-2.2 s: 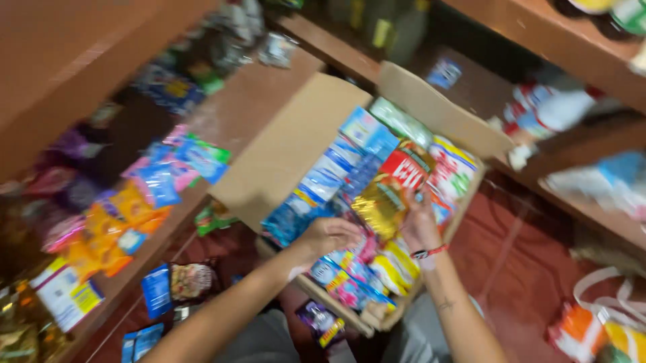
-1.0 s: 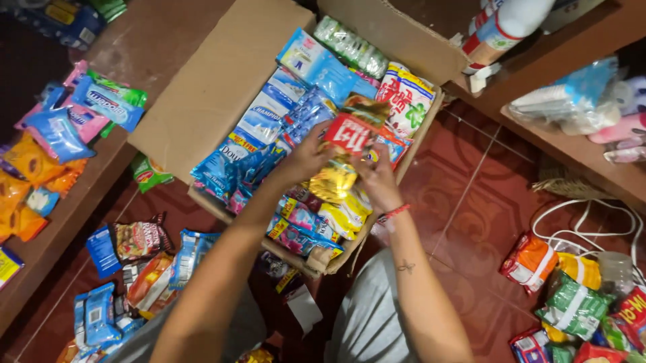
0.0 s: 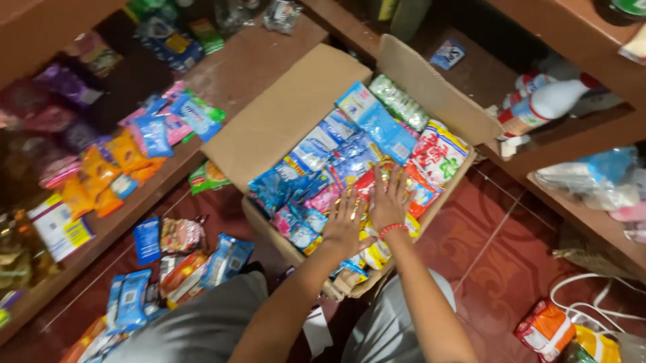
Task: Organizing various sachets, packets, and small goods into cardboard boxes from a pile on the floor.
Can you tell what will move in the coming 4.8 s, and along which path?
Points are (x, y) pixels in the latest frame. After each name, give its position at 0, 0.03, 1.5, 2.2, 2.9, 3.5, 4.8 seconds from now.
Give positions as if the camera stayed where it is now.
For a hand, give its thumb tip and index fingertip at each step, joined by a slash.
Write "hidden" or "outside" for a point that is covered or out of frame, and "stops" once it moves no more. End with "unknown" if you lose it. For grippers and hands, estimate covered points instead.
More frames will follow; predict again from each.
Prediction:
gold and red sachet strip: (365, 187) (366, 186) (336, 238) stops
blue soap packet: (197, 116) (197, 116) (197, 116) (220, 147) (242, 152) (243, 156) (344, 188)
blue soap packet: (153, 134) (153, 134) (153, 134) (167, 155) (169, 133) (165, 141) (313, 198)
green soap packet: (207, 108) (207, 108) (207, 108) (221, 132) (237, 160) (239, 165) (333, 191)
left hand: (376, 240)/(361, 198) (375, 241)/(361, 199) (146, 182)/(99, 165) (118, 143)/(129, 146) (139, 116)/(139, 117) (121, 124)/(134, 124) (305, 180)/(322, 182)
right hand: (370, 191)/(377, 167) (370, 190)/(377, 166) (189, 174)/(196, 146) (185, 149)/(207, 128) (225, 127)/(195, 132) (226, 134)/(203, 136) (348, 165)/(334, 165)

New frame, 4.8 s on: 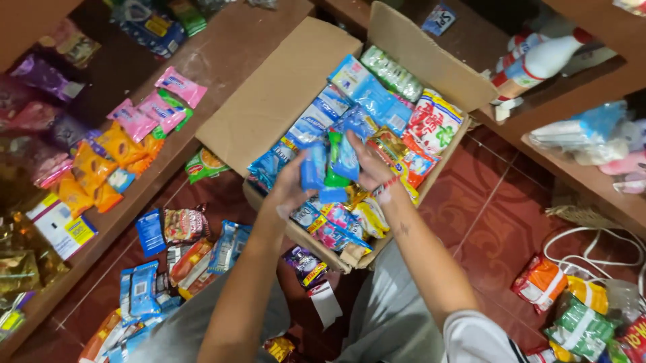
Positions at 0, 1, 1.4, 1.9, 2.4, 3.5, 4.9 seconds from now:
blue soap packet: (346, 156) (329, 148) (317, 175) (316, 174) (304, 148) (324, 134) (353, 185)
blue soap packet: (315, 169) (309, 160) (286, 147) (293, 166) (289, 155) hidden (327, 174)
green soap packet: (334, 161) hidden hidden hidden (313, 200) stops
pair of pink soap packets: (180, 87) (180, 87) (180, 87) (180, 87) (180, 87) (180, 87) (188, 125)
pink soap packet: (131, 118) (131, 118) (131, 118) (131, 118) (131, 118) (131, 118) (136, 152)
left hand: (308, 151)/(324, 152) (293, 147)/(303, 147) (278, 140)/(270, 135) (290, 168)/(289, 150) (284, 146)/(278, 142) (245, 155)/(246, 147) (159, 157)/(149, 159)
right hand: (350, 133)/(336, 134) (322, 146)/(330, 130) (330, 155)/(330, 136) (311, 186)/(315, 163) (312, 145)/(313, 132) (289, 150)/(287, 135) (185, 147)/(192, 107)

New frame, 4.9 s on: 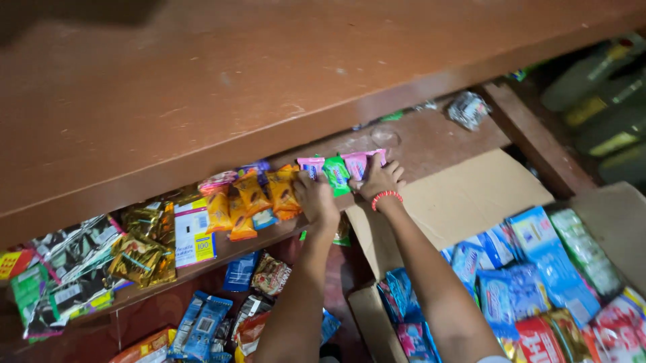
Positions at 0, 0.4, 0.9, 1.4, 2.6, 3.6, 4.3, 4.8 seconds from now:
blue soap packet: (497, 297) (497, 297) (497, 297) (497, 297) (497, 297) (497, 297) (511, 303) (522, 306)
blue soap packet: (466, 264) (466, 264) (466, 264) hidden hidden hidden hidden (475, 284)
pair of pink soap packets: (363, 164) (449, 184) (516, 259) (523, 258) (533, 256) (535, 244) (484, 243) (484, 243)
pink soap packet: (311, 168) (363, 150) (508, 249) (493, 267) (499, 256) (507, 247) (461, 251) (461, 251)
left hand: (326, 180)/(317, 178) (372, 171)/(371, 152) (496, 262)/(516, 250) (492, 297)/(502, 270) (486, 301)/(501, 261) (482, 277)/(490, 268) (481, 289)/(495, 256) (468, 266)/(482, 256)
right hand: (352, 182)/(375, 152) (436, 206)/(453, 175) (528, 264)/(549, 252) (543, 267)/(548, 256) (500, 274)/(503, 256) (533, 251)/(549, 232) (500, 276)/(502, 262) (519, 323)/(535, 306)

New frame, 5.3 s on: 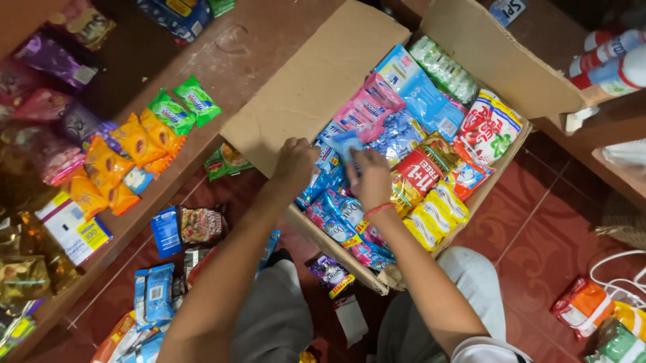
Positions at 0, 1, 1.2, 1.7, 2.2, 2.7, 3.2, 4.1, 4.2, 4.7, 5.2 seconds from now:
blue soap packet: (346, 149) (345, 164) (328, 166) (331, 190) stops
blue soap packet: (325, 153) (326, 139) (320, 135) (311, 162) stops
green soap packet: (172, 112) (172, 112) (172, 112) (172, 112) (172, 112) (172, 112) (155, 108) (152, 157) (141, 159) (98, 175) (92, 191)
green soap packet: (197, 100) (197, 100) (197, 100) (197, 100) (197, 100) (197, 100) (174, 96) (137, 109) (135, 111) (96, 174) (89, 190)
pair of orange soap packets: (148, 136) (148, 136) (148, 136) (148, 136) (148, 136) (148, 136) (148, 136) (148, 136) (148, 136) (148, 136) (144, 149)
left hand: (317, 164)/(314, 157) (324, 165)/(320, 137) (309, 152)/(312, 129) (318, 177)/(313, 152) (315, 188)/(305, 158) (171, 138)/(165, 127) (149, 152)/(148, 145) (125, 145)/(131, 144) (107, 150)/(115, 148) (57, 173)/(69, 165) (35, 194)/(50, 178)
right hand: (345, 164)/(347, 149) (351, 177)/(355, 163) (328, 182)/(332, 168) (324, 184)/(318, 163) (318, 188)/(304, 165) (251, 145)/(241, 132) (143, 140)/(134, 119) (140, 141)/(140, 137) (147, 125)/(143, 111) (111, 172)/(112, 163) (123, 157)/(115, 128)

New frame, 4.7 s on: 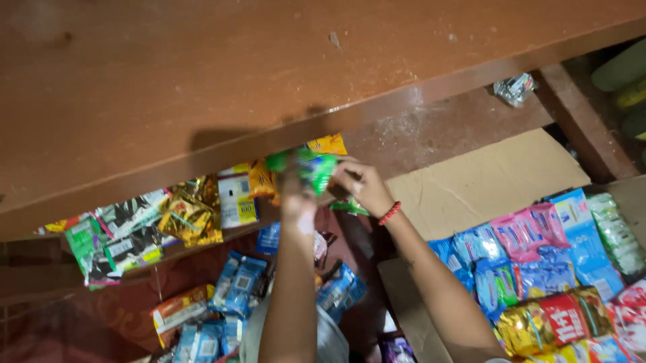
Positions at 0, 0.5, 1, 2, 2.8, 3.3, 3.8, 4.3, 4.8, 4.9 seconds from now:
green soap packet: (301, 167) (283, 175) (361, 175) (462, 257) (533, 289) (582, 311) (587, 362) (576, 354) (580, 362) outside
green soap packet: (318, 171) (295, 178) (377, 176) (472, 271) (564, 298) outside (628, 361) (612, 345) (595, 340) (606, 345)
pair of orange soap packets: (327, 147) (323, 158) (447, 191) (635, 273) (603, 278) stops
left hand: (295, 158)/(301, 154) (262, 162)/(276, 155) (374, 160)/(380, 163) (509, 267)/(505, 267) (569, 304)/(581, 281) (637, 342)/(637, 311) outside outside outside (552, 354)/(573, 345)
right hand: (337, 178)/(337, 170) (327, 163)/(334, 139) (451, 223)/(487, 186) (628, 272)/outside (606, 326)/(616, 304) outside outside outside outside/(638, 350) outside/(634, 345)

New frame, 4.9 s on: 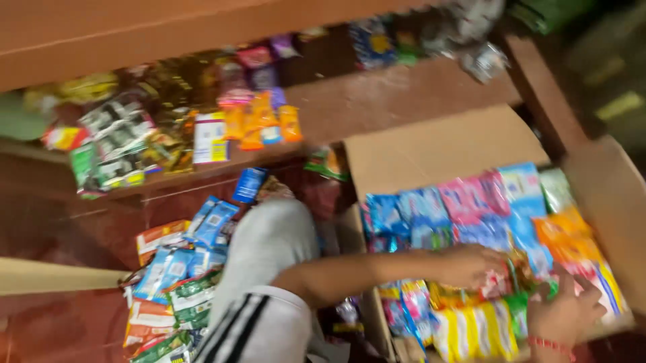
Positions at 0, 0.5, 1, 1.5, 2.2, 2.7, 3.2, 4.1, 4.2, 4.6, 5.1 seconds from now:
green soap packet: (545, 292) (539, 308) (533, 325) stops
orange soap packets: (275, 119) (275, 119) (279, 124) (304, 117) (522, 279) (527, 278) (512, 265) (511, 259) (512, 255) (509, 257) (488, 239)
small blue and white packet: (270, 134) (270, 134) (258, 142) (303, 162) (383, 197) (407, 261) (419, 267) (437, 276) (440, 274) (449, 257) (454, 236)
left hand: (481, 280)/(501, 273) (260, 157)/(256, 141) (251, 155)/(244, 133) (278, 138)/(273, 128) (377, 198)/(391, 186) (406, 264)/(423, 261) (445, 284)/(460, 274) (426, 291)/(446, 289) (429, 294)/(449, 291) (451, 273)/(448, 263) (447, 242)/(453, 232)
right hand: (539, 289)/(551, 270) (275, 162)/(267, 138) (256, 134)/(257, 121) (288, 132)/(289, 119) (487, 296)/(503, 299) (536, 309)/(555, 290) (503, 286)/(535, 279) (502, 276)/(512, 258) (502, 274)/(511, 257) (492, 275)/(508, 257) (477, 257)/(491, 241)

